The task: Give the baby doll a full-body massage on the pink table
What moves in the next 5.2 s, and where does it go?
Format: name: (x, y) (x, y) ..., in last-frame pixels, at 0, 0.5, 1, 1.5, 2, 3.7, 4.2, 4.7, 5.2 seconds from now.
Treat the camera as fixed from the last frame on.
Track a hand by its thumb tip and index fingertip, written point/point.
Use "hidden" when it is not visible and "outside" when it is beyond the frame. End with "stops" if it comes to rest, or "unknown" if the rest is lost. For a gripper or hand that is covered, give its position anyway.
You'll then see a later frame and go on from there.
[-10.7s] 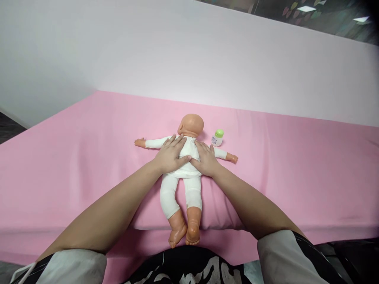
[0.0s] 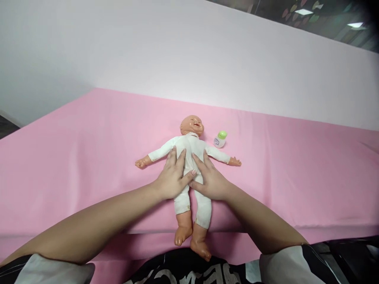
baby doll in white outfit: (189, 159) (190, 168) (190, 166) (189, 169) stops
left hand: (196, 173)/(185, 151) (183, 153)/(182, 156) (190, 119)/(191, 118) (190, 127)/(188, 120) (189, 127)/(186, 120) unknown
right hand: (188, 184)/(193, 155) (207, 156)/(206, 149) (200, 120)/(196, 119) (195, 125)/(196, 121) (194, 127)/(197, 120) (197, 127)/(196, 120) (192, 128)/(196, 123) (196, 127)/(196, 120) (192, 128)/(197, 123)

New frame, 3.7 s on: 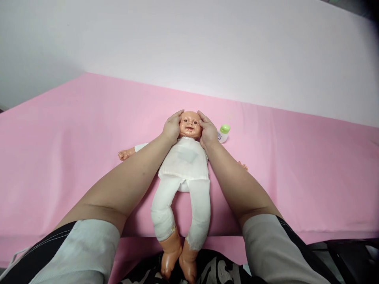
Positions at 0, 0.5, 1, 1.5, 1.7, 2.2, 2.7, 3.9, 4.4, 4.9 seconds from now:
right hand: (197, 119)/(197, 111) (191, 120)/(196, 114) (196, 118)/(196, 111) (192, 120)/(197, 115) (194, 118)/(197, 114) (195, 120)/(196, 112) (194, 117)/(196, 114) (197, 121)/(198, 114) (199, 123)/(199, 120) (187, 133)/(200, 117)

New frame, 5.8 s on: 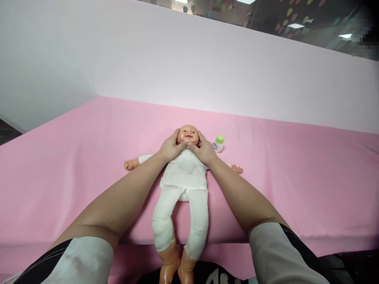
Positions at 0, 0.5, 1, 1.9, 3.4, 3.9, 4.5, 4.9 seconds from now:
left hand: (188, 142)/(180, 128) (188, 142)/(181, 128) (186, 139)/(180, 128) (185, 138)/(179, 128) (188, 141)/(179, 128) (181, 133)/(178, 128) (186, 138)/(180, 128) (187, 138)/(179, 128)
right hand: (188, 142)/(197, 130) (189, 142)/(195, 130) (189, 142)/(195, 133) (192, 139)/(194, 133) (189, 142)/(195, 135) (195, 136)/(195, 134) (192, 139)/(194, 133) (191, 139)/(195, 134)

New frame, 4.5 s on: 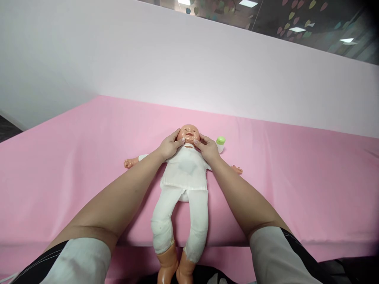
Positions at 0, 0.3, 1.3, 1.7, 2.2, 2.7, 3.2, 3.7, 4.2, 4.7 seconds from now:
left hand: (187, 138)/(181, 128) (188, 139)/(180, 129) (184, 134)/(180, 123) (218, 128)/(216, 134) unknown
right hand: (193, 139)/(195, 134) (192, 139)/(196, 135) (216, 140)/(217, 129) (217, 150)/(217, 133) (218, 151)/(216, 135) (176, 176)/(171, 151) (169, 189)/(162, 164) (173, 183)/(170, 157) (166, 201)/(164, 166) (172, 184)/(175, 157)

